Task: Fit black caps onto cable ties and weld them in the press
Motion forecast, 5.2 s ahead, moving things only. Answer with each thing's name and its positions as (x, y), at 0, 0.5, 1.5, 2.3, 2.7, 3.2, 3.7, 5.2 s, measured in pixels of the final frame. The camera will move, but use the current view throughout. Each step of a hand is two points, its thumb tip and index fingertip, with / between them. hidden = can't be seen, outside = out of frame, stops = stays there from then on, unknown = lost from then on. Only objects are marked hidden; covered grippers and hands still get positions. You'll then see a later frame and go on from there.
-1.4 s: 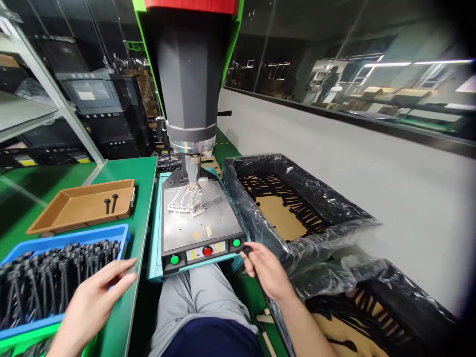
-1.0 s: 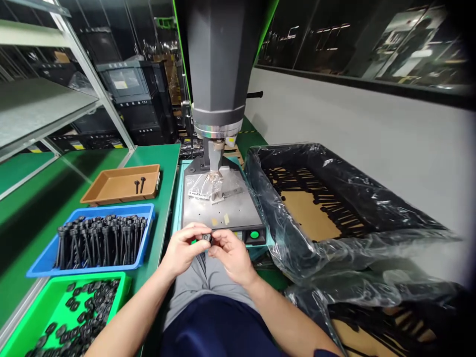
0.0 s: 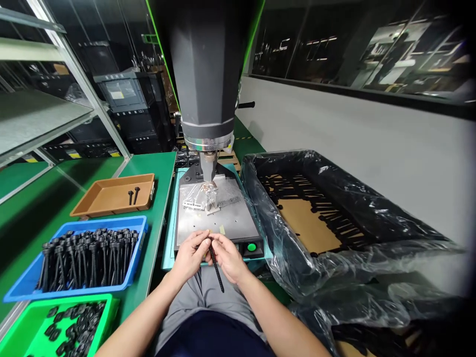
black cable tie: (216, 268) (216, 231) (211, 214) (210, 199) (211, 195) (210, 195) stops
small black cap: (210, 238) (210, 213) (215, 200) hidden hidden hidden (210, 186) (210, 186)
clear plastic film: (203, 196) (199, 197) (211, 194) (213, 196) (213, 198) (213, 198) (218, 194) (217, 195)
left hand: (209, 242)/(213, 234) (183, 204)/(186, 207) (206, 207)/(201, 194) (208, 207)/(203, 192) (207, 206)/(202, 192) (206, 207)/(201, 193) (205, 212)/(200, 194) unknown
right hand: (212, 241)/(206, 237) (210, 210)/(211, 207) (215, 202)/(216, 198) (212, 190)/(212, 187) (209, 188)/(210, 183) (208, 188)/(209, 184) unknown

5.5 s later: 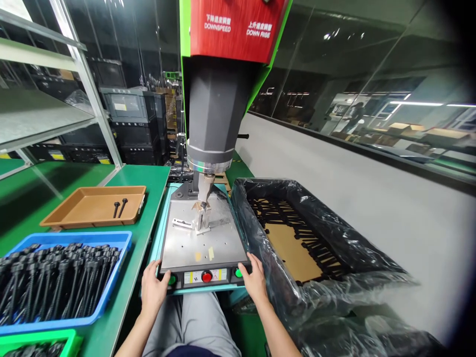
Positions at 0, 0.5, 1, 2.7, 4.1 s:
black cable tie: (201, 218) (201, 218) (201, 218) (199, 222) (194, 283)
small black cap: (203, 205) (203, 205) hidden hidden (199, 260)
clear plastic film: (208, 214) (208, 214) (208, 214) (202, 214) (202, 223)
left hand: (168, 270)/(162, 262) (168, 276)/(160, 264) (168, 278)/(160, 264) (194, 231)/(192, 219) (175, 247)/(167, 232)
right hand: (242, 264)/(246, 253) (241, 272)/(247, 256) (240, 272)/(247, 256) (195, 230)/(195, 220) (194, 263)/(195, 258)

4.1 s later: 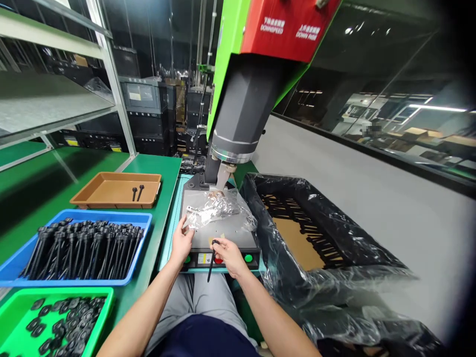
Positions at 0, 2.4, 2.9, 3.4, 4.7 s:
small black cap: hidden hidden hidden (190, 282) (225, 270)
clear plastic film: (217, 210) (228, 205) stops
left hand: (194, 229)/(186, 215) (68, 346)/(68, 345) unknown

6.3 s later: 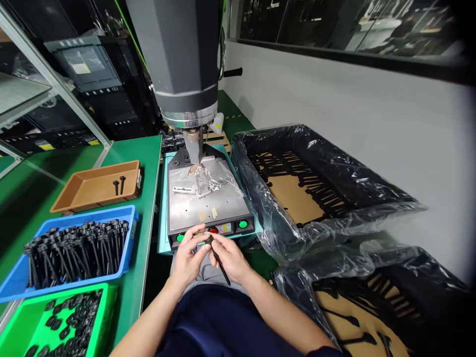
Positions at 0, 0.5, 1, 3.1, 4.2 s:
black cable tie: (221, 264) (229, 234) (221, 226) (198, 179) (198, 179)
small black cap: (209, 239) (226, 214) (218, 208) (197, 168) (197, 168)
clear plastic film: (211, 179) (211, 179) (211, 179) (205, 167) (204, 171)
left hand: (208, 246)/(210, 236) (190, 204)/(188, 202) (184, 198)/(182, 198) (190, 186)/(185, 174) (193, 190)/(184, 174)
right hand: (211, 242)/(203, 238) (225, 214)/(227, 212) (219, 208)/(218, 205) (223, 143)/(222, 141) (236, 179)/(223, 182)

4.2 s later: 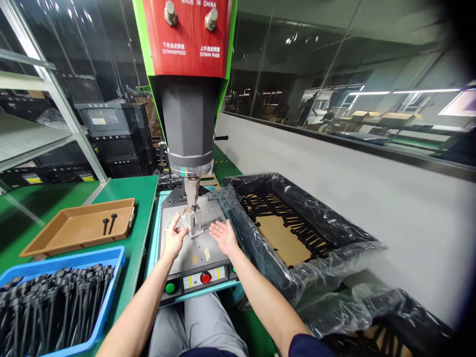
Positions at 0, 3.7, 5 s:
clear plastic film: (199, 210) (199, 213) (192, 219)
left hand: (189, 229)/(181, 213) (172, 282)/(156, 269) (189, 225)/(185, 216)
right hand: (228, 220)/(217, 222) (238, 271)/(246, 251) (190, 207)/(192, 205)

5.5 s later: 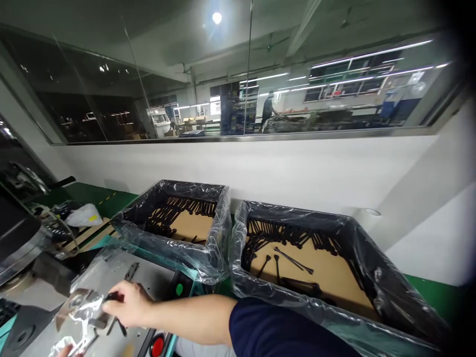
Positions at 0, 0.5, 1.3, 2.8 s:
black cable tie: (118, 315) (144, 340) outside hidden
small black cap: (112, 297) (135, 331) outside hidden
right hand: (98, 317)/(106, 296) (134, 344)/(127, 331) outside unknown

